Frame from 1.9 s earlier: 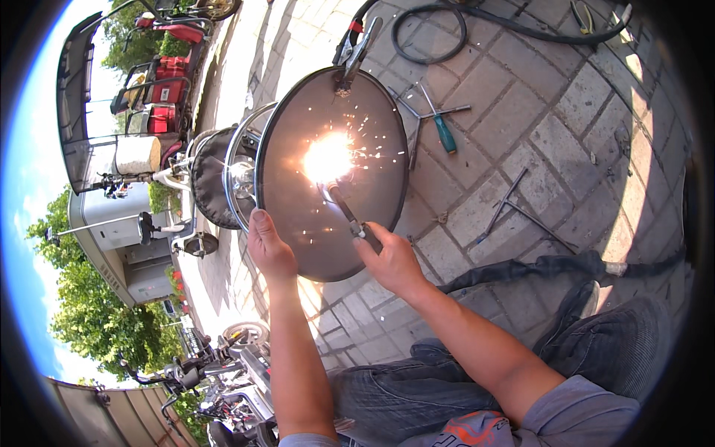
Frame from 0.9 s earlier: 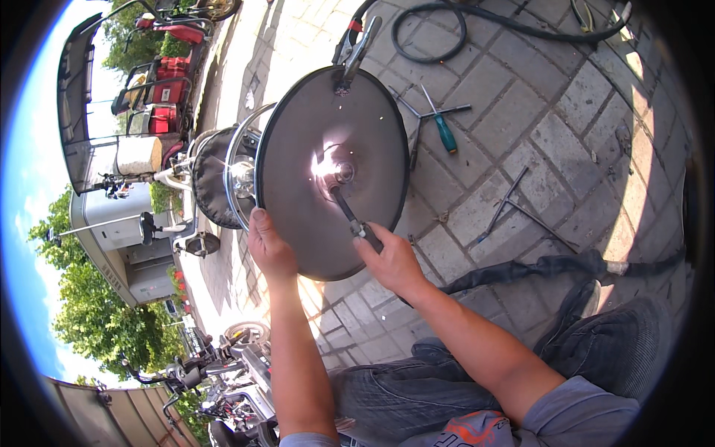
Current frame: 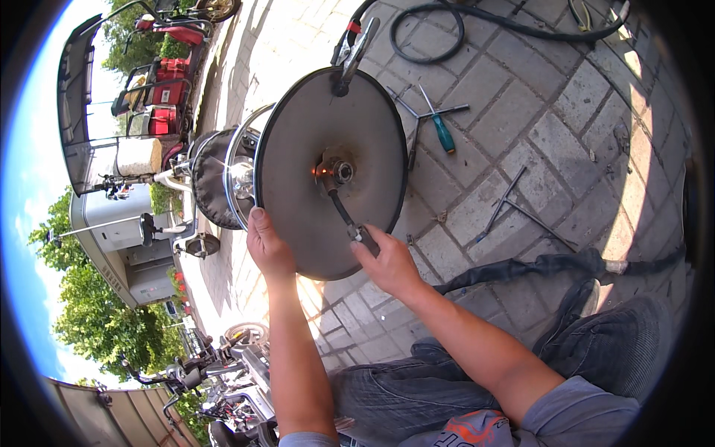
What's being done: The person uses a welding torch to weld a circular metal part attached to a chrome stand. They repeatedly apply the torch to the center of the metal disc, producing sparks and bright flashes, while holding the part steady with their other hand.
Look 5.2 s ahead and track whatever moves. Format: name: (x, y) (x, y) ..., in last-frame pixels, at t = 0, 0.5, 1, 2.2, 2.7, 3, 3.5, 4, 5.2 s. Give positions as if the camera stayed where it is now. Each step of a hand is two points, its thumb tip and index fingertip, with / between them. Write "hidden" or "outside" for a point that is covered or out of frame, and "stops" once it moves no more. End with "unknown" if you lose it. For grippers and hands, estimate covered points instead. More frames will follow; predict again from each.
welding torch: (353, 229) (351, 243) (349, 232) (348, 234) (349, 234) (320, 263) (293, 372) (308, 445) (336, 235)
chrome stool with round metal base: (306, 174) (303, 175) (302, 176) (302, 174) (301, 170) (249, 179) (133, 320) outside (270, 190)
left hand: (252, 209)/(278, 212) (248, 209)/(276, 209) (248, 209)/(276, 213) (248, 209)/(275, 212) (246, 209)/(272, 213) (195, 235)/(226, 231) (119, 363)/(157, 350) outside/(164, 436) (226, 220)/(252, 217)
right hand: (356, 245)/(362, 228) (352, 263)/(362, 239) (352, 250)/(360, 230) (349, 252)/(359, 230) (349, 250)/(356, 234) (322, 284)/(329, 263) (288, 400)/(305, 369) outside/(320, 436) (326, 246)/(344, 242)

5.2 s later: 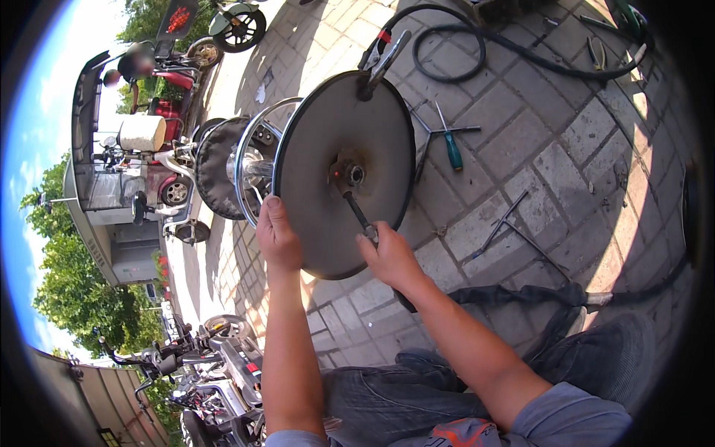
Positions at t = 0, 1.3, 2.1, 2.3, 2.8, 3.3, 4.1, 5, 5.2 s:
welding torch: (368, 228) (372, 224) (373, 230) (373, 225) (373, 221) (374, 222) (378, 221) (356, 241) (362, 233)
chrome stool with round metal base: (318, 174) (326, 175) (328, 174) (328, 174) (328, 171) (333, 172) (338, 170) (298, 182) (307, 175)
left hand: (269, 197)/(292, 199) (277, 197)/(298, 195) (278, 195)/(300, 196) (278, 195)/(300, 195) (279, 194)/(300, 191) (282, 192)/(305, 198) (289, 191)/(309, 193) (249, 204)/(274, 207) (256, 196)/(281, 196)
right hand: (359, 237)/(373, 236) (363, 231)/(376, 235) (363, 237)/(378, 240) (364, 232)/(378, 237) (363, 229)/(377, 234) (365, 230)/(378, 234) (369, 227)/(380, 229) (344, 252)/(360, 251) (350, 242)/(364, 239)

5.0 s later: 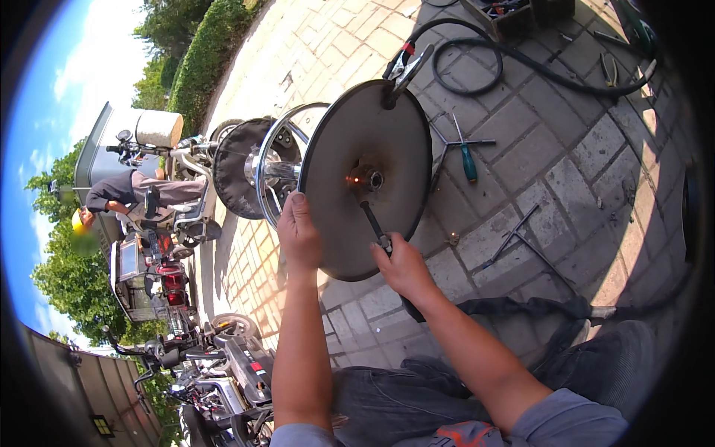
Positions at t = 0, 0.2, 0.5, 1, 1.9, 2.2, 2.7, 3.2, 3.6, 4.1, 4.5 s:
welding torch: (382, 237) (388, 230) (386, 226) (385, 232) (388, 225) (387, 231) (391, 225) (388, 233) (390, 225) (388, 233) (390, 225)
chrome stool with round metal base: (338, 178) (346, 173) (345, 173) (351, 171) stops
left hand: (294, 193)/(313, 199) (300, 187)/(319, 190) (301, 187)/(320, 186) (307, 184)/(325, 186) (307, 183)/(325, 188) (308, 183)/(325, 182) (310, 181)/(328, 187) (311, 182)/(327, 180) (312, 179)/(329, 185) stops
right hand: (372, 246)/(385, 246) (377, 237)/(389, 236) (376, 233)/(388, 234) (378, 239)/(389, 243) (379, 230)/(390, 235) (379, 236)/(390, 238) (380, 229)/(393, 235) (379, 238)/(391, 240) (381, 230)/(392, 236) (380, 239)/(391, 240) (381, 231)/(392, 235)

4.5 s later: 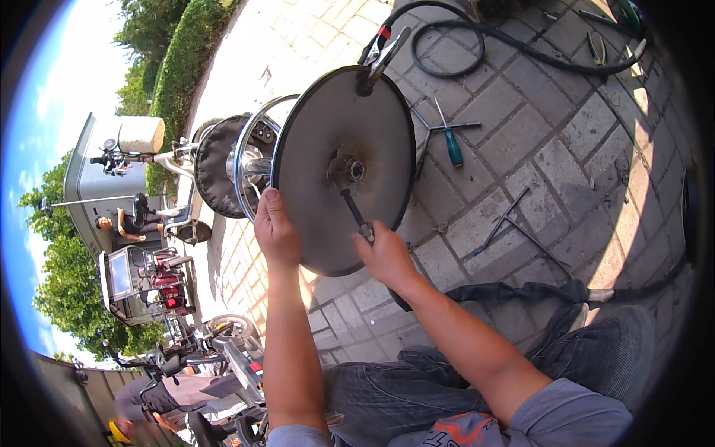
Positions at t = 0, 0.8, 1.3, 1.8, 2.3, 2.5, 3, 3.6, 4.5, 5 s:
chrome stool with round metal base: (317, 170) (319, 170) (320, 168) (322, 169) (320, 167) (320, 168) (322, 167) (321, 165) (327, 161) (329, 161)
left hand: (267, 190)/(290, 193) (269, 189)/(289, 185) (270, 187)/(290, 184) (271, 188)/(293, 187) (270, 185)/(288, 179) (270, 186)/(289, 181) (272, 184)/(293, 183) (272, 182)/(290, 179) (274, 172)/(297, 175) (275, 166)/(296, 168)
right hand: (354, 234)/(368, 237) (355, 242)/(369, 243) (357, 233)/(369, 236) (357, 244)/(368, 237) (356, 235)/(368, 232) (355, 235)/(367, 234) (356, 241)/(367, 235) (356, 237)/(368, 236) (359, 231)/(369, 224) (358, 253)/(370, 239)

